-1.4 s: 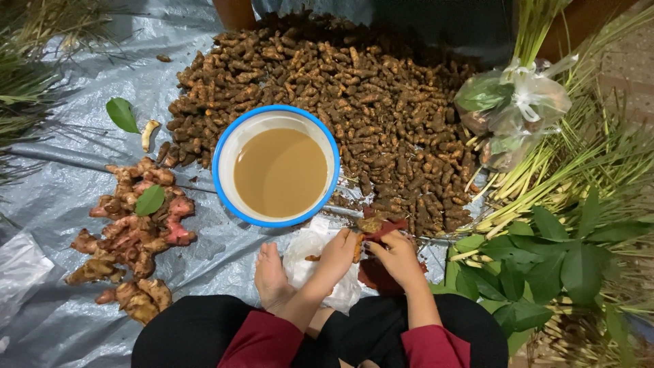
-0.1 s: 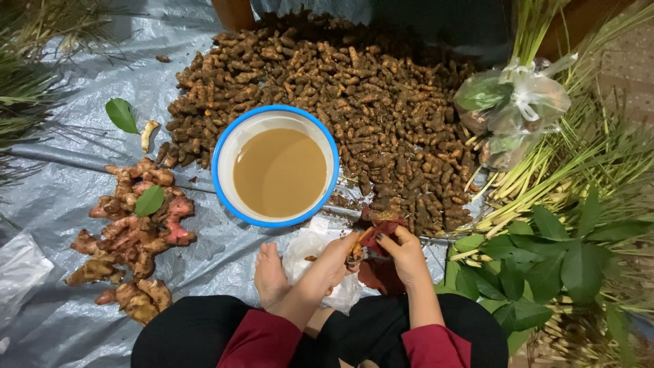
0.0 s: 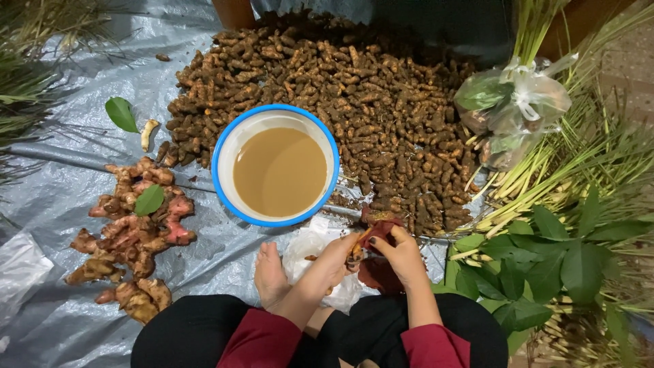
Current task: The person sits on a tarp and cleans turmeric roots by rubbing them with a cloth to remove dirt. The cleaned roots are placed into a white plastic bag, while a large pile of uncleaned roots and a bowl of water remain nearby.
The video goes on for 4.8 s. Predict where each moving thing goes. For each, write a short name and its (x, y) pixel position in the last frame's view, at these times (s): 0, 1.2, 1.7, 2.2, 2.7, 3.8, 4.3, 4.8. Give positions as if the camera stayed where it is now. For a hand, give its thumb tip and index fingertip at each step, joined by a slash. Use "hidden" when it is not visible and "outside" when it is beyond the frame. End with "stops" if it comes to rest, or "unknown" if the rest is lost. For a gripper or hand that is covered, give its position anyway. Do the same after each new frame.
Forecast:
dark red cloth: (382, 231) (382, 226) (393, 237) (393, 239) (405, 234) (393, 235) stops
white plastic bag: (319, 266) (319, 266) (319, 266) (320, 261) (335, 255) (318, 265) (328, 259) (338, 258)
turmeric root: (360, 242) (349, 232) (340, 232) (340, 238) stops
left hand: (362, 228)/(358, 246) (345, 230)/(341, 228) (337, 248)/(341, 230) (312, 238)/(300, 218) (309, 225)/(300, 215) (316, 233)/(306, 218) (321, 227)/(320, 225) (326, 228)/(320, 216)
right hand: (369, 239)/(373, 233) (378, 234)/(382, 233) (366, 253)/(376, 248) (346, 258)/(371, 245) (382, 244)/(389, 218) (381, 233)/(390, 222) (378, 236)/(381, 233) (389, 226)/(384, 228)

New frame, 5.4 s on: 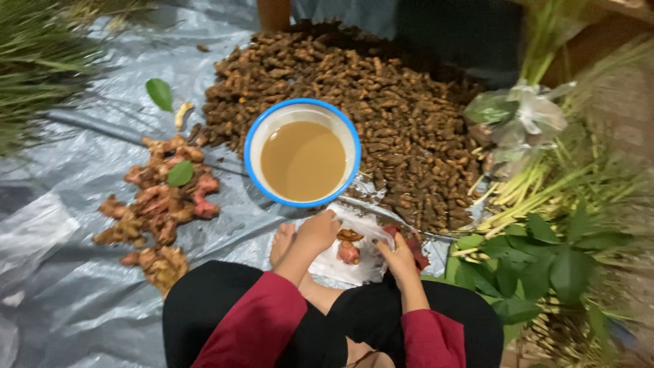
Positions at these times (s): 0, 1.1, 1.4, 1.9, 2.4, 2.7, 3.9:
dark red cloth: (405, 243) (411, 242) (413, 244) (422, 244) (415, 235) (413, 241) (401, 266)
white plastic bag: (349, 245) (371, 252) (374, 255) (367, 261) stops
left hand: (336, 222)/(334, 215) (347, 227)/(345, 206) (348, 228)/(349, 205) (347, 227)/(346, 202) (347, 227)/(347, 203) (349, 228)/(347, 203) (378, 245)/(384, 242)
right hand: (381, 239)/(384, 230) (402, 242)/(406, 241) (423, 242)/(425, 240) (442, 247)/(454, 234) (423, 236)/(429, 238) (428, 232)/(433, 230) (411, 242)/(391, 242)

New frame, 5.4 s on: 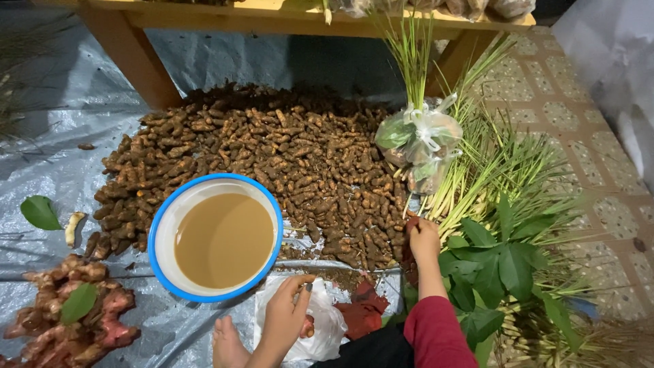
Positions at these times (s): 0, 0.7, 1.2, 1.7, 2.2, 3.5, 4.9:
dark red cloth: (411, 240) (381, 265) (333, 287) (335, 278) (329, 282) stops
left hand: (304, 289)/(315, 279) (306, 290)/(318, 281) (312, 290)/(316, 275) (313, 289)/(306, 273) (314, 286)/(312, 270) (315, 286)/(315, 275) (314, 279)/(310, 271)
right hand: (416, 227)/(420, 220) (379, 245)/(375, 243) (330, 287)/(324, 280) (334, 262)/(329, 266) (322, 270)/(321, 274) (326, 268)/(326, 265) (318, 277)/(318, 269)

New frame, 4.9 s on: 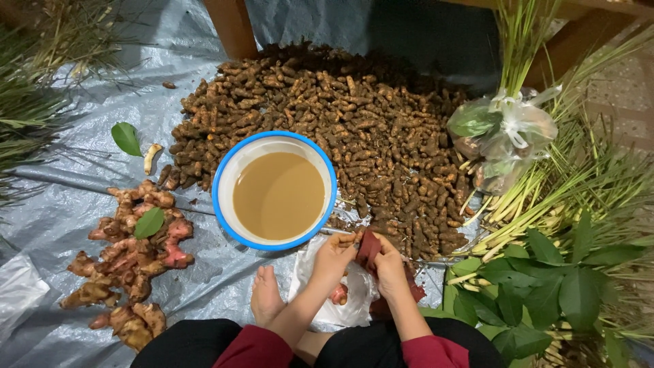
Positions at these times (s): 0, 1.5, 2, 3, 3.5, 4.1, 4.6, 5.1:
dark red cloth: (369, 249) (382, 239) (380, 245) (380, 252) (386, 249) (370, 252) (378, 249) (385, 245)
turmeric root: (352, 241) (357, 239) (354, 245) (364, 257) (363, 247) (356, 251) (362, 254) (359, 244)
left hand: (358, 245)/(355, 237) (357, 240)/(355, 235) (354, 246)/(356, 237) (362, 255)/(365, 253) (354, 251)/(359, 245) (354, 248)/(356, 257) (359, 259)/(362, 256) (353, 244)/(353, 246)
right hand: (362, 244)/(363, 236) (392, 233)/(386, 235) (376, 244)/(376, 238) (372, 252)/(369, 253) (379, 242)/(377, 240) (364, 253)/(364, 252) (378, 251)/(372, 255) (379, 235)/(378, 239)

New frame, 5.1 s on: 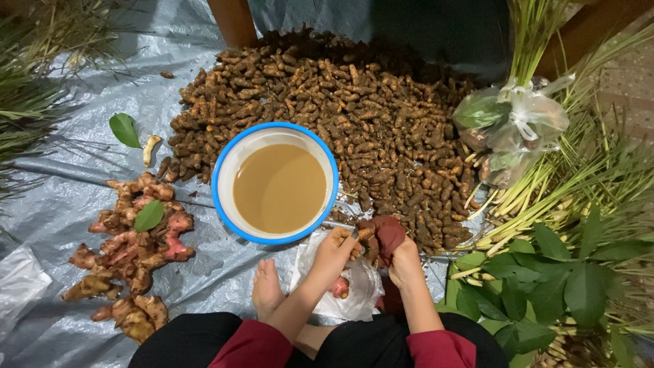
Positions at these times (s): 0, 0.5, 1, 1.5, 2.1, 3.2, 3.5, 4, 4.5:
right hand: (382, 227)/(380, 230) (378, 230)/(376, 230) (379, 232)/(378, 230) (377, 235)/(373, 241) (379, 234)/(377, 236) (381, 234)/(380, 231) (373, 240)/(374, 236) (377, 236)/(379, 233) (372, 240)/(374, 236)

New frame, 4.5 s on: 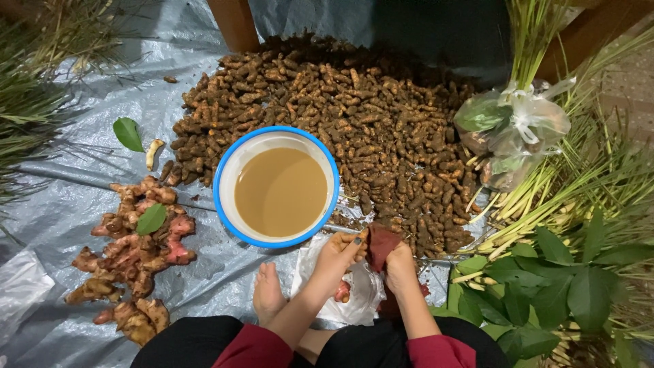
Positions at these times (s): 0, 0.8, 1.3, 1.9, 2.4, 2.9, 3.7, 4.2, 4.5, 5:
left hand: (362, 238)/(356, 240) (355, 238)/(357, 238) (354, 244)/(357, 238) (353, 245)/(361, 241) (351, 245)/(363, 236) (347, 241)/(351, 232) (360, 253)/(355, 233) stops
right hand: (372, 243)/(374, 239) (381, 240)/(383, 238) (381, 247)/(379, 245) (381, 247)/(378, 245) (381, 242)/(379, 237) (395, 239)/(391, 238) (394, 246)/(393, 237) (386, 242)/(379, 235) (376, 247)/(378, 238) (373, 253)/(373, 250)

